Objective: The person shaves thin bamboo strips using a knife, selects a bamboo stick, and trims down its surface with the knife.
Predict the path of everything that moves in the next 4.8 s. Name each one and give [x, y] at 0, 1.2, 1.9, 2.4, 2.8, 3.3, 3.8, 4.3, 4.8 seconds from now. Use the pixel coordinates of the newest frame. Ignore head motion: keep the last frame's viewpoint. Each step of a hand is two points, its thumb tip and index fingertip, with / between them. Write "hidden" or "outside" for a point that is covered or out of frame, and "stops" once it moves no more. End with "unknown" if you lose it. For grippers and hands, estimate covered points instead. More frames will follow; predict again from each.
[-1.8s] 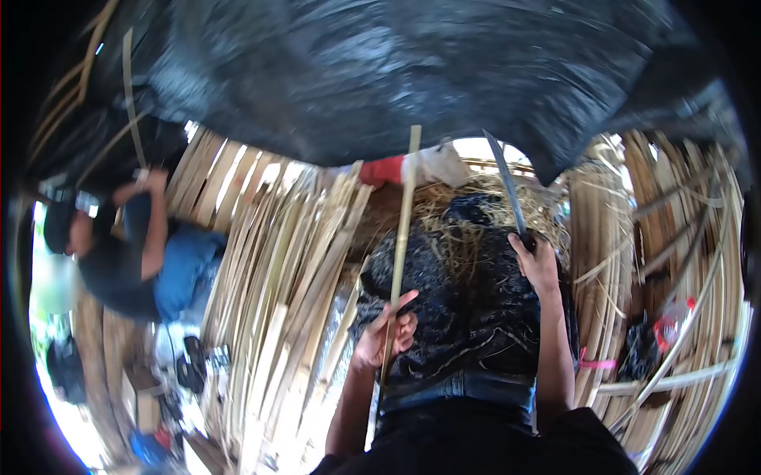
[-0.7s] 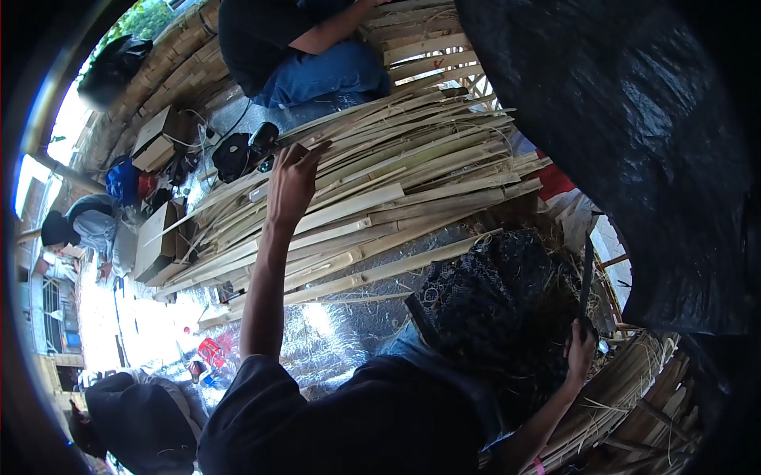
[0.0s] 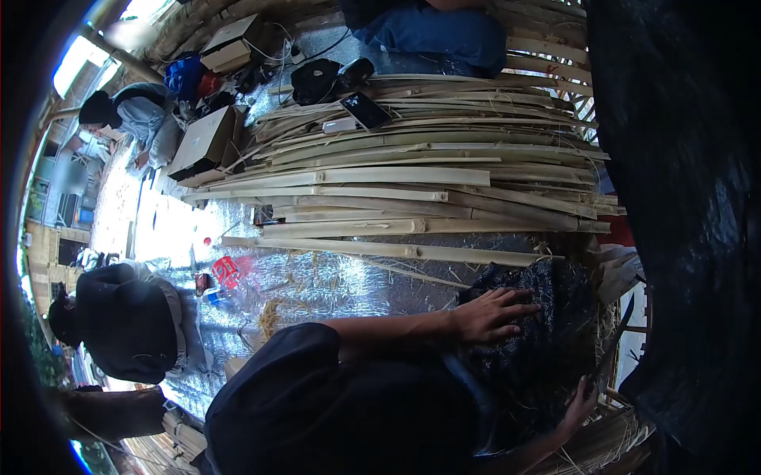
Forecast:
large dark knife: [612, 344] [611, 355] [611, 350] [606, 357] [613, 366] [599, 381] [606, 369] [623, 333] [604, 351]
greenish bamboo strip: [345, 176] [362, 177] [362, 179] [584, 217] [678, 415] [658, 392] [679, 409] [632, 296] [590, 289]
left hand: [520, 333]/[538, 304] [432, 183]/[433, 179] [461, 191]/[463, 183] [629, 218]/[644, 200] [693, 379]/[703, 365] [659, 438]/[670, 429] unknown

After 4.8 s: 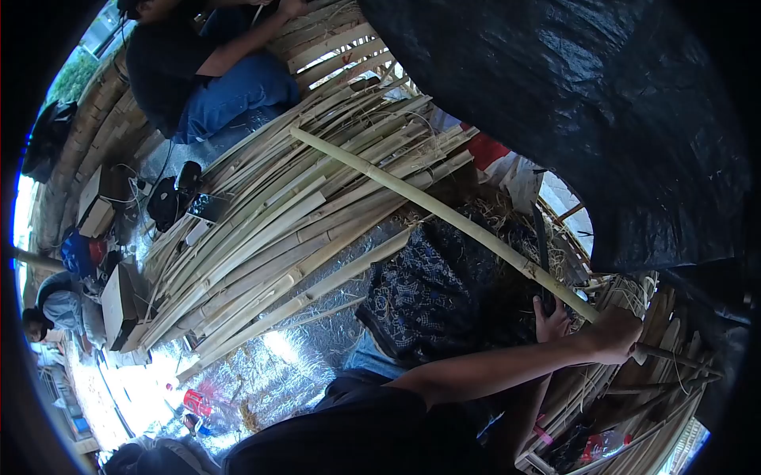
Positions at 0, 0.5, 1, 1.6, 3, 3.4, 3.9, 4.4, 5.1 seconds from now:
large dark knife: [543, 255] [542, 256] [540, 253] [541, 256] [538, 255] [541, 253] [674, 356] [687, 381] [688, 363]
greenish bamboo strip: [464, 226] [480, 248] [474, 247] [493, 264] [447, 231] [506, 280] [586, 327] [584, 327] [545, 284]
left hand: [624, 347]/[625, 342] [622, 354]/[616, 353] [616, 352]/[611, 352] [617, 357]/[611, 349] [613, 368]/[604, 358] [635, 396]/[642, 380] [635, 388]/[672, 350] [621, 386]/[664, 352] [438, 221]/[465, 194]
right hand: [535, 300]/[558, 295] [537, 302]/[557, 288] [534, 302]/[552, 290] [532, 293]/[552, 288] [535, 300]/[552, 289] [535, 300]/[550, 293] [639, 381]/[631, 346] [642, 377]/[640, 365] [648, 364]/[646, 349]

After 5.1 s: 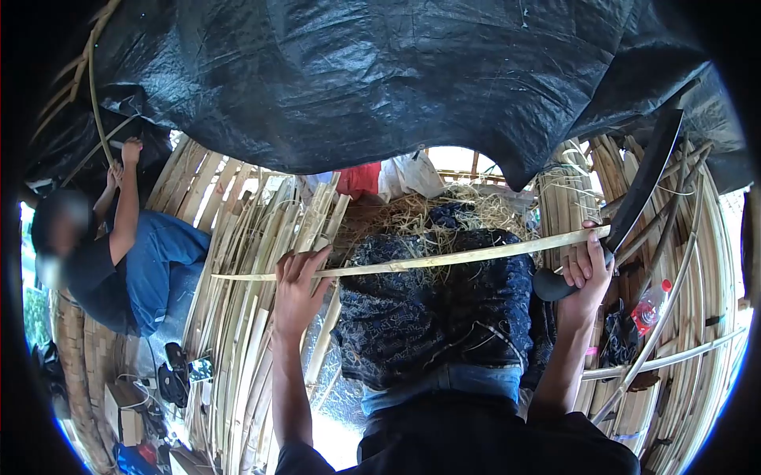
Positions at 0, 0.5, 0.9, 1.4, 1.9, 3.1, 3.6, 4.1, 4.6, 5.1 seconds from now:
large dark knife: [640, 190] [685, 203] [706, 214] [690, 301] [658, 345] [678, 249] [672, 244] [442, 247] [390, 296] [374, 318]
greenish bamboo strip: [422, 262] [464, 256] [485, 244] [482, 192] [445, 247] [537, 293] [528, 289] [417, 302] [427, 277] [416, 286]
left hand: [326, 278]/[324, 247] [375, 271]/[358, 264] [389, 255]/[383, 245] [431, 235]/[456, 219] [526, 271]/[528, 267] [581, 338]/[596, 293] [535, 291]/[558, 293] [405, 345]/[416, 345] [402, 364]/[412, 361] [386, 360]/[387, 360]
right hand: [595, 232]/[584, 221] [658, 225]/[649, 207] [679, 230]/[671, 212] [681, 295]/[676, 270] [633, 335]/[618, 303] [617, 303]/[608, 286] [601, 312]/[590, 296] [464, 333]/[473, 316] [439, 312]/[462, 302] [432, 349]/[449, 333]

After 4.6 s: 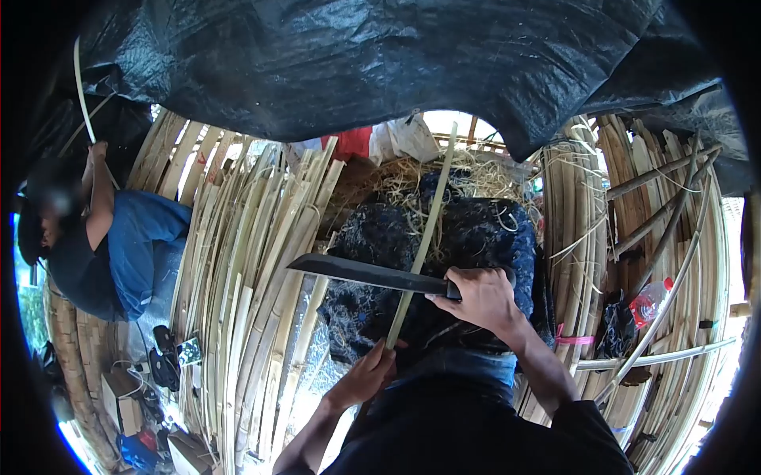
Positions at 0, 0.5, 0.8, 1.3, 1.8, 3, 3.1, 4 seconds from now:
large dark knife: [380, 277] [363, 303] [367, 331] [377, 329] [365, 325] [349, 301] [346, 286] [309, 288]
greenish bamboo strip: [421, 255] [408, 264] [418, 264] [425, 263] [425, 263] [381, 263] [380, 259] [381, 276]
left hand: [394, 350]/[404, 346] [376, 344]/[377, 343] [393, 350]/[394, 355] [401, 360]/[403, 365] [404, 363]/[406, 369] [348, 349]/[352, 354] [349, 339]/[348, 342] [340, 338]/[327, 333]
right hand: [434, 296]/[459, 285] [425, 338]/[444, 319] [413, 346]/[435, 321] [428, 338]/[457, 314] [420, 347]/[449, 330] [401, 325]/[425, 314] [400, 318]/[425, 308] [359, 322]/[369, 299]

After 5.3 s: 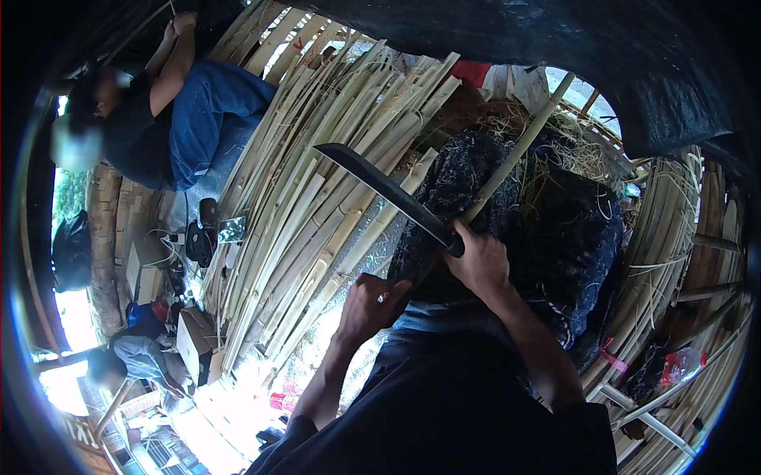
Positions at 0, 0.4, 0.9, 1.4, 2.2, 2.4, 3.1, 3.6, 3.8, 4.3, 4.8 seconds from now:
large dark knife: [392, 194] [391, 193] [411, 209] [454, 180] [447, 180] [425, 228] [448, 187] [471, 160] [456, 164] [416, 230] [465, 151]
greenish bamboo strip: [478, 204] [484, 198] [470, 173] [493, 155] [489, 152] [490, 152] [491, 149] [485, 158] [486, 153] [490, 150] [483, 155]
dark patterned cloth: [505, 232] [512, 236] [515, 229] [520, 219] [523, 219] [520, 226] [524, 224] [521, 231] [522, 226] [522, 223] [520, 235]
left hand: [409, 291]/[393, 295] [427, 282]/[414, 257] [417, 269]/[408, 239] [429, 239]/[422, 243] [433, 252]/[431, 244] [435, 253]/[433, 249] [435, 254]/[431, 247] [435, 251]/[432, 248] [434, 249]/[430, 243] [432, 255]/[430, 247] [437, 248]/[429, 242]
right hand: [441, 249]/[454, 222] [441, 248]/[454, 222] [461, 260]/[483, 229] [492, 227]/[518, 221] [482, 223]/[509, 218] [474, 244]/[503, 227] [493, 221]/[519, 218] [505, 192]/[515, 226] [488, 208]/[511, 220] [468, 246]/[494, 225] [502, 189]/[513, 215]

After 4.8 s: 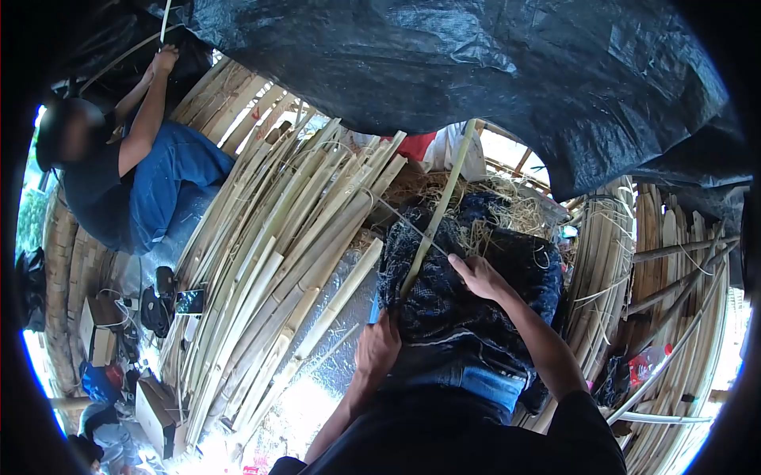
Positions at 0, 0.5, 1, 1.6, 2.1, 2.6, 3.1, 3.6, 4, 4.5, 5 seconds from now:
large dark knife: [414, 227] [374, 298] [414, 228] [407, 236] [382, 302] [411, 234] [412, 228] [375, 297] [416, 235] stops
right hand: [449, 258]/[460, 279] [429, 306]/[449, 288] [450, 260]/[458, 274] [445, 262]/[465, 253] [433, 313]/[450, 288] [449, 270]/[471, 268] [451, 262]/[460, 279] [423, 317]/[446, 299] [456, 266]/[476, 259] [458, 291]/[475, 290] [465, 278]/[473, 273]

